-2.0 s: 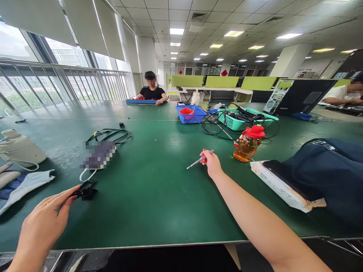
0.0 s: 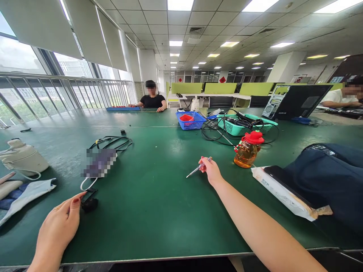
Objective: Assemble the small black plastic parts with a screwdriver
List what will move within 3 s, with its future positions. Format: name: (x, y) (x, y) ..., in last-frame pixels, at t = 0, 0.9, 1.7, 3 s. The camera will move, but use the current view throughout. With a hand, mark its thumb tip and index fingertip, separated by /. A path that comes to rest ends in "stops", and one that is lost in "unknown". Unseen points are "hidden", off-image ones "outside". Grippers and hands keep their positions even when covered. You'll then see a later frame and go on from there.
left hand: (79, 196)/(84, 194) (76, 200)/(74, 194) (87, 202)/(94, 193) (90, 201)/(95, 195)

